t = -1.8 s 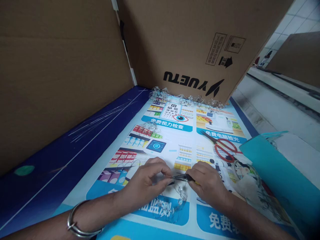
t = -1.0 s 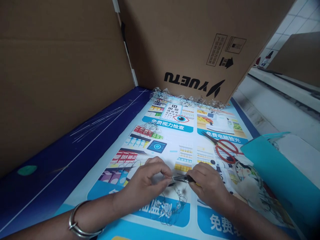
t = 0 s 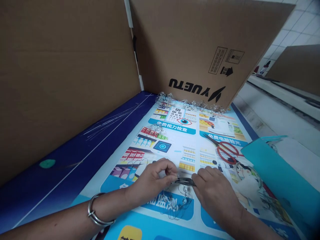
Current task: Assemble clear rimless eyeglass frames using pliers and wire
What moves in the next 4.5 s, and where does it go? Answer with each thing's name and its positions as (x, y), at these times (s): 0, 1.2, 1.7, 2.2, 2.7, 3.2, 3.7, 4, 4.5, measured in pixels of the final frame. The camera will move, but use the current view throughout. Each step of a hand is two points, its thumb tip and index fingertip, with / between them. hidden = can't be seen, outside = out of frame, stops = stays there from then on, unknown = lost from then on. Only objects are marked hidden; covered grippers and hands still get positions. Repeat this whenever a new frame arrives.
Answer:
black and yellow needle-nose pliers: (189, 181) (196, 183) (190, 184) (196, 181) (191, 184) stops
left hand: (175, 175)/(176, 176) (175, 177)/(176, 180) (177, 178)/(177, 180) (175, 178)/(177, 181) (177, 180)/(179, 182) (177, 180)/(178, 183) stops
right hand: (197, 184)/(195, 184) (203, 185)/(203, 186) (202, 187)/(198, 185) (206, 183)/(205, 184) (198, 187)/(199, 188) (197, 187)/(198, 188) (198, 186)/(198, 189) (199, 185)/(198, 188) (196, 186)/(196, 187)

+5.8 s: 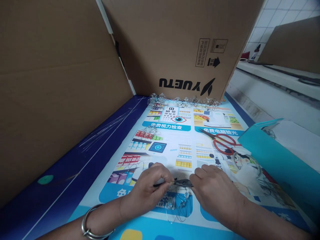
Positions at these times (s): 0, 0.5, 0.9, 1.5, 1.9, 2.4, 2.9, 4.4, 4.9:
black and yellow needle-nose pliers: (187, 183) (188, 183) (188, 182) (187, 182) (187, 182) (191, 182) (196, 179) (194, 185) (193, 186)
black frame with wire and clear beads: (178, 199) (180, 199) (180, 197) (180, 197) (181, 197) (184, 195) (183, 191) (179, 202) (179, 203)
right hand: (194, 187)/(194, 187) (196, 184)/(197, 187) (195, 182)/(196, 185) (198, 183)/(196, 185) (198, 184)/(196, 186) (200, 184)/(200, 187) (202, 181)/(204, 181) (202, 186)/(204, 189) (206, 187)/(205, 192)

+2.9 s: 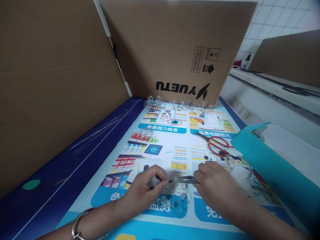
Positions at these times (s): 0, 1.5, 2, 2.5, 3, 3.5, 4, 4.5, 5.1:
black and yellow needle-nose pliers: (190, 180) (188, 187) (188, 188) (187, 189) (194, 184) (191, 188) (190, 189) (187, 191) (187, 192)
black frame with wire and clear beads: (178, 192) (174, 204) (174, 204) (174, 205) (176, 204) (174, 206) (174, 206) (173, 208) (174, 210)
left hand: (164, 180)/(165, 182) (166, 184)/(168, 188) (166, 185)/(168, 188) (166, 186)/(167, 188) (164, 186)/(167, 188) (166, 188)/(170, 189) (168, 188)/(172, 192) (166, 187)/(169, 191) (169, 187)/(171, 193)
right hand: (197, 182)/(198, 182) (197, 187)/(198, 190) (200, 188)/(199, 193) (197, 188)/(198, 194) (195, 189)/(202, 187) (196, 189)/(199, 191) (198, 190)/(199, 193) (202, 192)/(200, 197) (203, 193)/(202, 198)

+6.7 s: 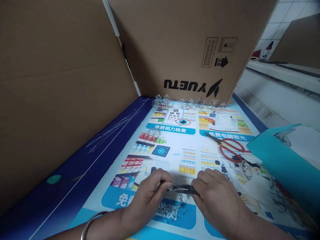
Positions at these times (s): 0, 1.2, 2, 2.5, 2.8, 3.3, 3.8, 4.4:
black frame with wire and clear beads: (174, 201) (175, 204) (181, 207) (180, 205) (180, 206) (180, 206) (180, 207) (180, 204)
left hand: (169, 182)/(170, 187) (170, 182)/(172, 188) (174, 193)/(175, 197) (173, 190)/(173, 196) (173, 191)/(172, 195) (172, 192)/(172, 196) (170, 194)/(170, 200) (170, 192)/(172, 197)
right hand: (195, 191)/(195, 193) (194, 197)/(197, 199) (202, 196)/(201, 198) (202, 192)/(200, 192) (201, 191)/(199, 189) (200, 192)/(198, 191) (199, 194)/(200, 196) (202, 190)/(203, 193)

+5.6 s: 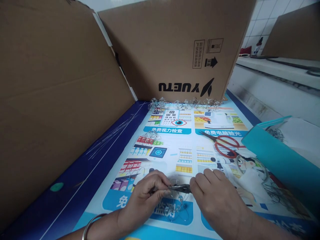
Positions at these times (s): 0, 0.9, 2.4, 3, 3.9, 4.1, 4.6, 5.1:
right hand: (198, 189)/(194, 187) (196, 187)/(193, 188) (185, 197)/(194, 201) (185, 198)/(193, 201) (200, 187)/(197, 187) (200, 188)/(196, 188) (200, 189)/(197, 191) (198, 187)/(200, 188)

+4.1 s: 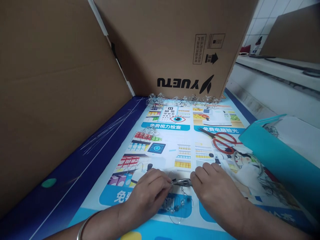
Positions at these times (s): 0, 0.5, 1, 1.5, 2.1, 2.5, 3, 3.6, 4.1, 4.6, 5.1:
black and yellow needle-nose pliers: (187, 183) (187, 184) (190, 179) (202, 181) (207, 178) (207, 178) (207, 174) (205, 175) (204, 178) (203, 181) (202, 183)
black frame with wire and clear beads: (177, 200) (177, 201) (176, 193) (176, 191) (172, 189) stops
left hand: (166, 185)/(169, 189) (167, 187)/(172, 191) (168, 184)/(171, 187) (169, 182)/(170, 181) (140, 162)/(144, 159) (131, 160)/(135, 158) (114, 155)/(120, 156) (117, 161)/(117, 164) (123, 164)/(122, 164) (118, 158)/(119, 162) (135, 171)/(138, 162)
right hand: (199, 183)/(195, 183) (199, 183)/(196, 185) (198, 182)/(199, 183) (201, 187)/(204, 185) (203, 181)/(203, 175) (202, 181)/(202, 176) (205, 181)/(205, 172) (203, 183)/(204, 173) (202, 186)/(203, 176) (202, 187)/(202, 177) (202, 187)/(199, 181)

